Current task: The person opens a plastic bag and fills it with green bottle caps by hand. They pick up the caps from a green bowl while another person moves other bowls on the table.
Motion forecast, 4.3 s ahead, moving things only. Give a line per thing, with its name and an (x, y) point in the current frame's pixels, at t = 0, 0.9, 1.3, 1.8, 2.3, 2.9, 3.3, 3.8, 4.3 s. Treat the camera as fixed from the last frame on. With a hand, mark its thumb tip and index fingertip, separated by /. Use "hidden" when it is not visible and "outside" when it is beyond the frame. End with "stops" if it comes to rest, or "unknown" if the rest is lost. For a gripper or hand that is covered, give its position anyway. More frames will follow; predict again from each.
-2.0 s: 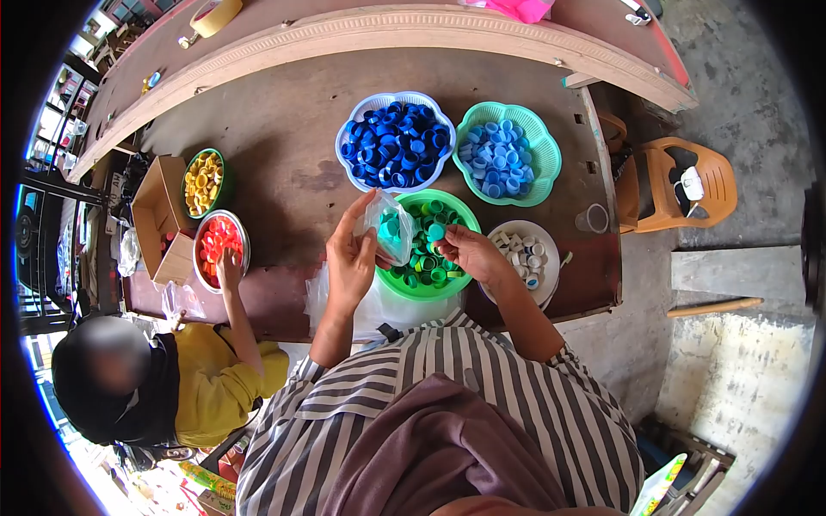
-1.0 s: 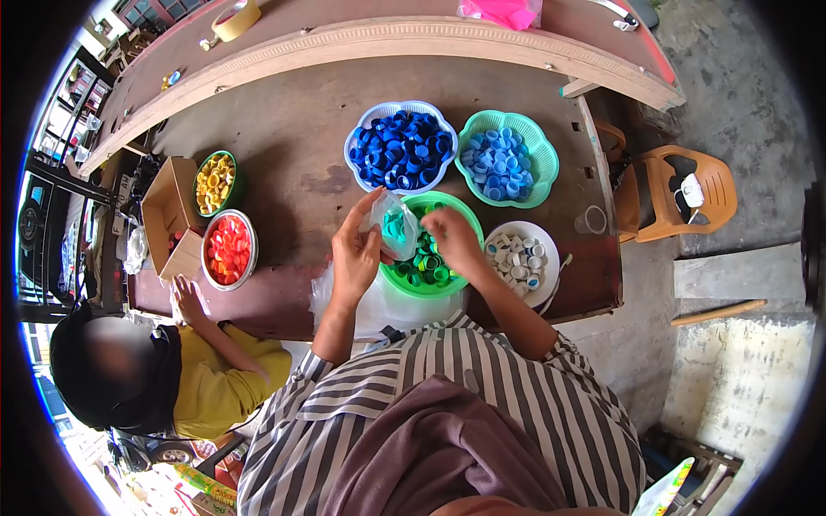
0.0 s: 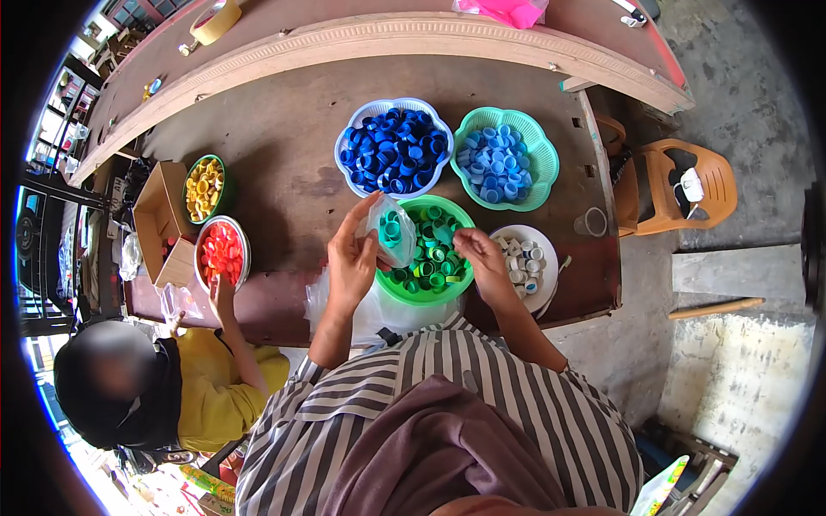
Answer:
clear plastic bag: (392, 232) (425, 249) (445, 225) (429, 218) (447, 256) (443, 256) (440, 247) (427, 255) (428, 248)
left hand: (371, 236)/(375, 194) (420, 279)/(395, 197) (434, 236)/(443, 236) (420, 269)/(419, 230) (423, 283)/(429, 266) (421, 286)/(425, 269) (431, 238)/(433, 236) (411, 234)/(410, 226) (396, 229)/(393, 229)
right hand: (452, 243)/(449, 242) (448, 237)/(445, 231) (486, 217)/(493, 167) (435, 287)/(440, 248) (484, 231)/(495, 200) (459, 206)/(460, 202) (436, 253)/(430, 234) (468, 243)/(468, 233) (476, 241)/(485, 233)

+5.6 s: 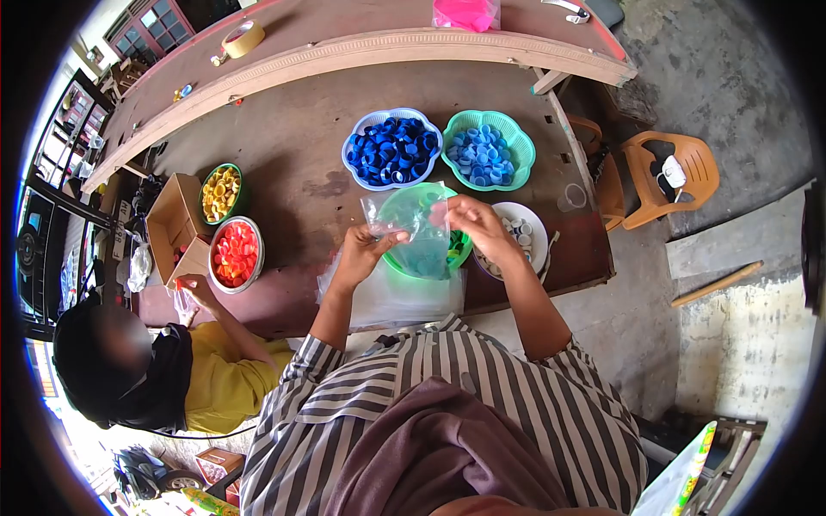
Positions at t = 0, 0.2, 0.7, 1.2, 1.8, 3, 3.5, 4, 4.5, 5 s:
clear plastic bag: (413, 230) (381, 229) (349, 230) (366, 204) (369, 213) (428, 269) (424, 245) (431, 224) (424, 267) (423, 267)
mint basket of light blue caps: (488, 150) (488, 150) (487, 150) (505, 149) stops
left hand: (402, 237)/(404, 233) (379, 239)/(380, 238) (347, 237)/(349, 235) (363, 219)/(364, 217) (367, 226)/(368, 224) (416, 314)/(420, 300) (408, 256)/(410, 248) (409, 247)/(408, 241) (406, 293)/(405, 289) (404, 295)/(395, 286)
right hand: (445, 217)/(439, 214) (479, 219)/(479, 215) (485, 179)/(477, 183) (512, 181)/(510, 180) (427, 164)/(432, 171) (452, 299)/(444, 288) (453, 241)/(447, 234) (457, 240)/(454, 234) (453, 288)/(452, 283) (452, 288)/(455, 286)

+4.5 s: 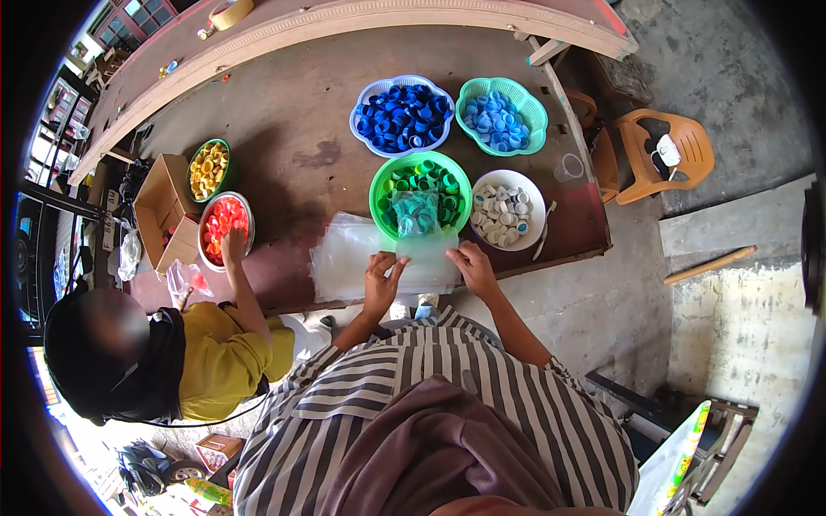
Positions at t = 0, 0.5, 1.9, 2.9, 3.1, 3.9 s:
clear plastic bag: (421, 235) (420, 235) (417, 227) (417, 217) (418, 217) (420, 187)
left hand: (402, 262)/(401, 258) (400, 264)/(391, 256) (398, 252)/(392, 252) (399, 234)/(392, 233) (402, 241)/(396, 232) (398, 184)/(399, 174)
right hand: (451, 257)/(450, 252) (449, 257)/(452, 254) (441, 255)/(444, 245) (441, 238)/(444, 230) (440, 245)/(443, 234) (440, 173)/(441, 175)

